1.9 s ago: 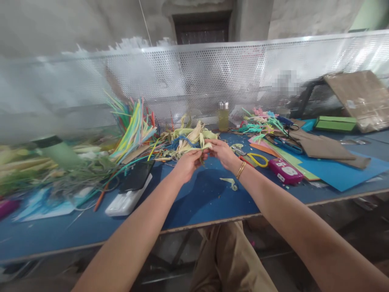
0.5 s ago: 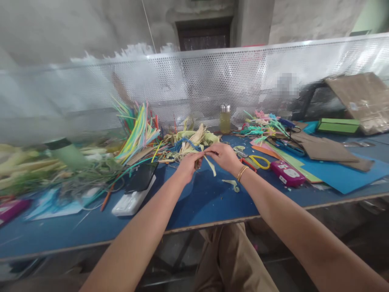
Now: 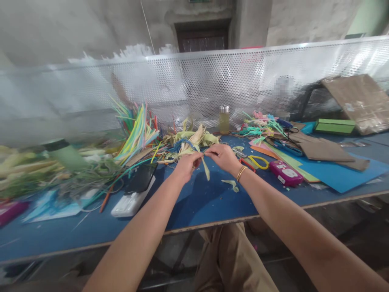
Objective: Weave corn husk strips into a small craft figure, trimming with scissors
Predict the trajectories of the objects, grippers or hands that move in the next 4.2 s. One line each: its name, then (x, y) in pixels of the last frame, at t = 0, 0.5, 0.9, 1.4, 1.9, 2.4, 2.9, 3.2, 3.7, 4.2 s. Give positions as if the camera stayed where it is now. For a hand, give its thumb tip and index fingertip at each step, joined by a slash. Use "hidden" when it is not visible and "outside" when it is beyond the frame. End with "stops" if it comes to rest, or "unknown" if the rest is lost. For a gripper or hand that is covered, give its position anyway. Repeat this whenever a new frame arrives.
pale green woven corn husk strips: (203, 157) (200, 155) (200, 151) (203, 151) (204, 150) (203, 150) (200, 150) (197, 149) (200, 151) (205, 151)
left hand: (204, 155)/(200, 159) (202, 152)/(199, 153) (199, 151)/(197, 153) (204, 153)/(202, 155) (205, 152)/(203, 153) (206, 152)/(204, 154) (198, 148)/(195, 150) (193, 148)/(191, 149) (203, 153)/(202, 155) (205, 153)/(202, 158)
right hand: (206, 154)/(204, 156) (203, 157)/(200, 155) (204, 153)/(202, 154) (206, 148)/(207, 150) (205, 149)/(209, 153) (203, 148)/(207, 154) (206, 147)/(206, 151) (208, 151)/(201, 146) (202, 153)/(202, 154) (206, 149)/(208, 152)

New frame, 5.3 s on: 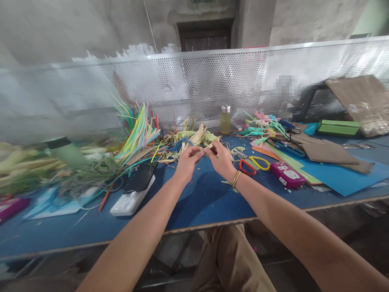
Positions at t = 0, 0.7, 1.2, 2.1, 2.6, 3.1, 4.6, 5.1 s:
pale green woven corn husk strips: (204, 150) (200, 151) (196, 155) (203, 153) (205, 149) (204, 151) stops
left hand: (206, 152)/(201, 152) (201, 150)/(195, 147) (199, 150)/(193, 148) (205, 156)/(199, 153) (211, 158)/(203, 144) (207, 158)/(205, 147) (203, 150)/(200, 152) (202, 150)/(200, 150)
right hand: (205, 149)/(210, 153) (206, 154)/(205, 154) (205, 157)/(194, 158) (206, 153)/(210, 154) (213, 145)/(216, 150) (208, 148)/(213, 153) (204, 151)/(202, 156) (204, 151)/(205, 156)

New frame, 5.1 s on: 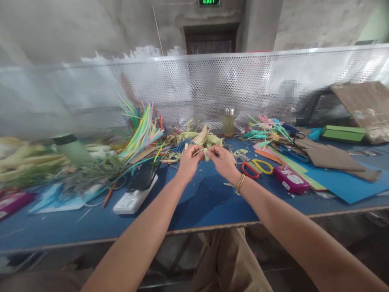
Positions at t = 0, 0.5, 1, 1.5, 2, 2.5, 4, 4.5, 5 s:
pale green woven corn husk strips: (205, 152) (207, 154) (208, 153) (209, 153) (204, 153) (208, 154) (217, 163) (207, 156) (207, 156)
left hand: (206, 152)/(203, 152) (207, 155)/(207, 154) (207, 155)/(207, 154) (208, 154)/(209, 153) (204, 153)/(204, 153) (208, 156)/(206, 155) (218, 168)/(215, 166) (211, 155)/(208, 157) (211, 158)/(205, 159)
right hand: (207, 153)/(208, 157) (208, 154)/(211, 160) (210, 153)/(213, 159) (210, 151)/(213, 158) (207, 157)/(207, 156) (210, 154)/(210, 154) (220, 141)/(223, 149) (209, 154)/(211, 157) (215, 150)/(215, 152)

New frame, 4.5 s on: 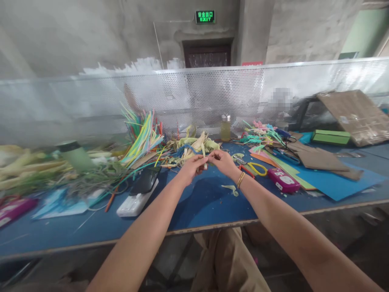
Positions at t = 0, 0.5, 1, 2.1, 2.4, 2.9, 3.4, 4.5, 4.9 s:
pale green woven corn husk strips: (205, 160) (205, 160) (207, 160) (210, 157) (208, 157) (208, 157) (208, 151) (204, 156) (206, 156)
left hand: (209, 159)/(206, 160) (209, 161)/(204, 162) (212, 169)/(203, 163) (211, 163)/(207, 168) (209, 162)/(206, 167) (205, 163)/(203, 166) (200, 153)/(202, 153) (207, 158)/(204, 159) (206, 159)/(203, 160)
right hand: (207, 158)/(209, 161) (212, 154)/(213, 156) (205, 164)/(208, 167) (208, 156)/(209, 155) (206, 161)/(207, 156) (209, 159)/(210, 157) (213, 151)/(215, 152) (207, 155)/(211, 160) (211, 151)/(214, 157)

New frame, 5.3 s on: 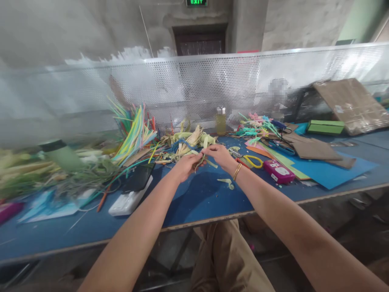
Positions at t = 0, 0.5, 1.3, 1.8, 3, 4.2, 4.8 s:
left hand: (205, 155)/(205, 159) (205, 155)/(203, 156) (208, 160)/(206, 161) (205, 158)/(201, 160) (202, 155)/(197, 150) (200, 154)/(195, 155) (200, 161)/(200, 153)

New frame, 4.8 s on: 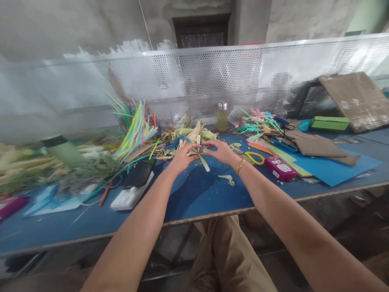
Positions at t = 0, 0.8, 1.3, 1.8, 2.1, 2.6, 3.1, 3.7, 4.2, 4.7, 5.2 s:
left hand: (201, 158)/(201, 149) (199, 154)/(198, 154) (201, 158)/(198, 153) (206, 158)/(202, 155) (205, 155)/(202, 158) (206, 155)/(204, 155) (201, 151)/(199, 151) (204, 154)/(203, 153) (205, 156)/(201, 158) (204, 159)/(201, 161) (202, 151)/(195, 152)
right hand: (204, 152)/(203, 146) (204, 152)/(205, 154) (207, 147)/(203, 151) (203, 150)/(205, 151) (203, 148)/(207, 151) (207, 144)/(211, 148) (210, 142)/(215, 137) (205, 150)/(206, 150) (204, 149)/(210, 152) (204, 149)/(210, 153) (198, 155)/(204, 156)

